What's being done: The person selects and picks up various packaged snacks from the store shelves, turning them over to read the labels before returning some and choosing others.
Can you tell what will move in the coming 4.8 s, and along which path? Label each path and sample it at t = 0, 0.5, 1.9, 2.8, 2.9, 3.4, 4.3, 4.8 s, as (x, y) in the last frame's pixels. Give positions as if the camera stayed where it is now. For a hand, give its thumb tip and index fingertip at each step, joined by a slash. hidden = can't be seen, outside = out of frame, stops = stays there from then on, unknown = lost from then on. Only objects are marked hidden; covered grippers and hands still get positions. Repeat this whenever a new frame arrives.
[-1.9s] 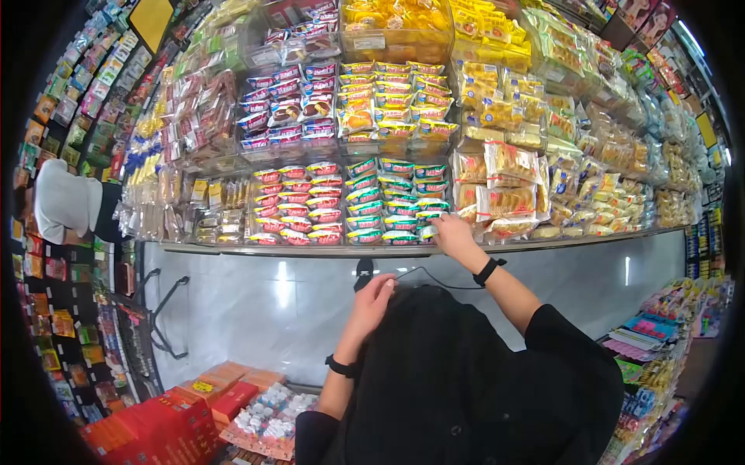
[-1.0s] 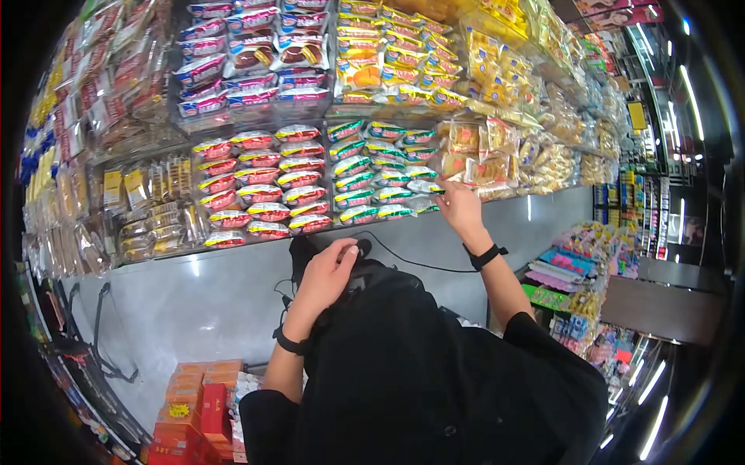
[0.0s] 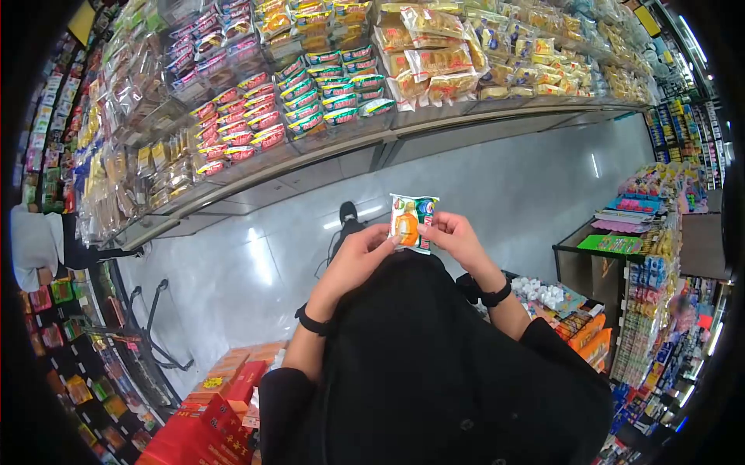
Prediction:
green and white cake packet: (412, 222) (449, 225) (368, 75) (362, 77) (362, 78) (362, 73) hidden hidden
left hand: (395, 240)/(397, 230) (427, 241)/(431, 230) (382, 103)/(371, 106) (375, 97)/(366, 99) (372, 95)/(365, 98) (332, 100)/(327, 92) (324, 92)/(320, 94) (324, 75)/(319, 76)
right hand: (420, 226)/(416, 226) (457, 227)/(448, 227) (378, 86)/(382, 80) (378, 100)/(374, 91) (379, 98)/(376, 91) (375, 94)/(377, 89) (354, 87)/(359, 85) (364, 84)/(368, 90)

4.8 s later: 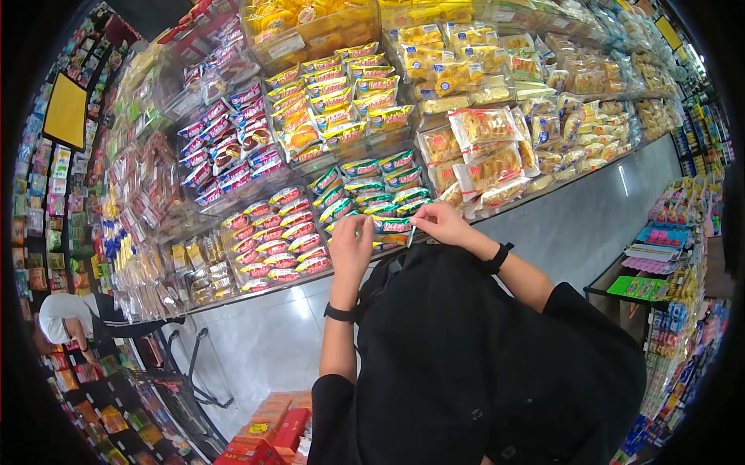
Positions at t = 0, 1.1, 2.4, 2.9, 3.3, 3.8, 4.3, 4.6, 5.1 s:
green and white cake packet: (392, 227) (437, 289) (442, 332) (440, 325) (391, 228) (381, 223) (384, 225) stops
left hand: (369, 221)/(363, 219) (424, 251)/(424, 254) (434, 297)/(451, 289) (427, 290)/(440, 275) (376, 248)/(368, 223) (369, 238)/(366, 222) (375, 234)/(372, 227) (371, 238)/(368, 222) (336, 247)/(341, 232)
right hand: (412, 222)/(416, 225) (469, 308)/(468, 307) (474, 347)/(473, 344) (472, 336)/(472, 333) (421, 217)/(423, 213) (398, 219)/(405, 216) (397, 232)/(393, 220) (525, 351)/(536, 387) (552, 366)/(534, 338)

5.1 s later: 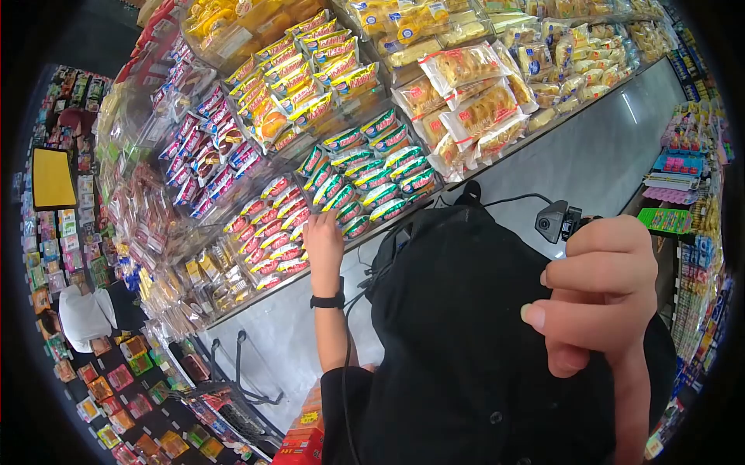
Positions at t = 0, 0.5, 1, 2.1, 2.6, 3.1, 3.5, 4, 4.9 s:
green and white cake packet: (348, 213) (348, 213) (346, 211) (415, 231) (431, 229) (430, 231) (427, 232) stops
left hand: (334, 228)/(335, 211) (329, 226)/(329, 213) (329, 221)/(328, 213) (386, 215)/(365, 186) (408, 209)/(407, 211) (411, 214)/(405, 236) (405, 213)/(405, 228) (402, 212)/(406, 225) (395, 209)/(402, 220)
right hand: (557, 377)/(534, 336) (547, 278)/(562, 382) (480, 216)/(456, 203) (430, 228)/(435, 218) (443, 226)/(459, 239) (443, 232)/(462, 242) (439, 233)/(451, 245) (438, 241)/(447, 252) unknown

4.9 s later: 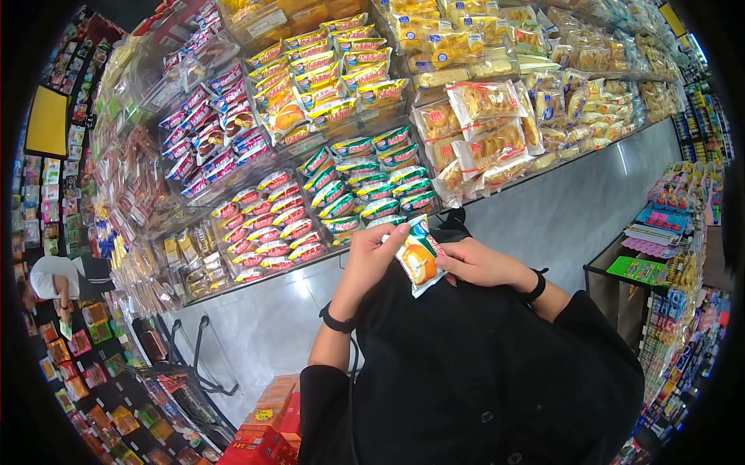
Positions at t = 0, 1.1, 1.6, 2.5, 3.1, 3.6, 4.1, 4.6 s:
green and white cake packet: (419, 256) (423, 260) (422, 260) (414, 251) (330, 228) (332, 226) (342, 225) (342, 225)
left hand: (402, 228)/(405, 238) (407, 229)/(405, 244) (404, 230)/(407, 241) (363, 248)/(351, 222) (350, 253)/(348, 240) (351, 251)/(350, 234) (350, 245)/(350, 229) (316, 208)/(311, 198)

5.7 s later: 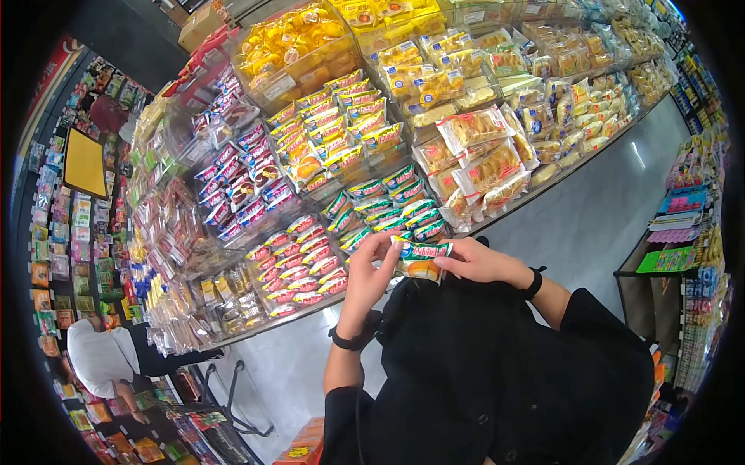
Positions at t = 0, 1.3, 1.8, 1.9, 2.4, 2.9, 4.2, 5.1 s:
green and white cake packet: (423, 258) (427, 260) (427, 261) (428, 261) (428, 265) (427, 268) (379, 243) (349, 222)
left hand: (398, 246)/(396, 235) (407, 248)/(413, 259) (404, 247)/(414, 250) (404, 247)/(414, 252) (402, 250)/(410, 261) (401, 251)/(409, 263) (386, 257)/(384, 238) (355, 234)/(351, 224)
right hand: (435, 263)/(434, 260) (443, 271)/(433, 277) (443, 274)/(432, 279) (444, 275)/(433, 280) (443, 280)/(431, 282) (441, 284)/(430, 282) (431, 262)/(429, 242) (448, 261)/(450, 245)

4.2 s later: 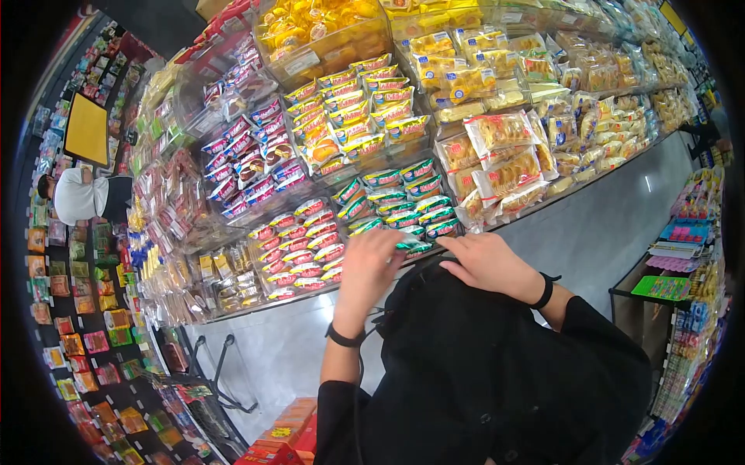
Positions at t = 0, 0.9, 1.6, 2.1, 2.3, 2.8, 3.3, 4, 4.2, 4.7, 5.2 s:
green and white cake packet: (393, 238) (360, 210) (355, 208) (357, 216) stops
green and white cake packet: (395, 207) (395, 207) (395, 207) (405, 199) (409, 197) (458, 206) (562, 247) (551, 267) (516, 287) (494, 299) (503, 294)
left hand: (401, 256)/(401, 236) (366, 224)/(363, 213) (364, 224)/(364, 218) (414, 192)/(405, 185) (416, 192)/(409, 187) (437, 222)/(435, 216) (544, 251)/(545, 235) (528, 262)/(527, 260) (493, 274)/(499, 269) (470, 286)/(479, 277) (475, 282)/(484, 269)
right hand: (447, 266)/(447, 245) (463, 267)/(466, 250) (463, 261)/(467, 246) (487, 254)/(492, 241) (501, 256)/(506, 245) (505, 244)/(511, 219) (554, 262)/(546, 238) (558, 265)/(540, 265) (526, 284)/(507, 284) (509, 298)/(491, 293) (516, 294)/(498, 285)

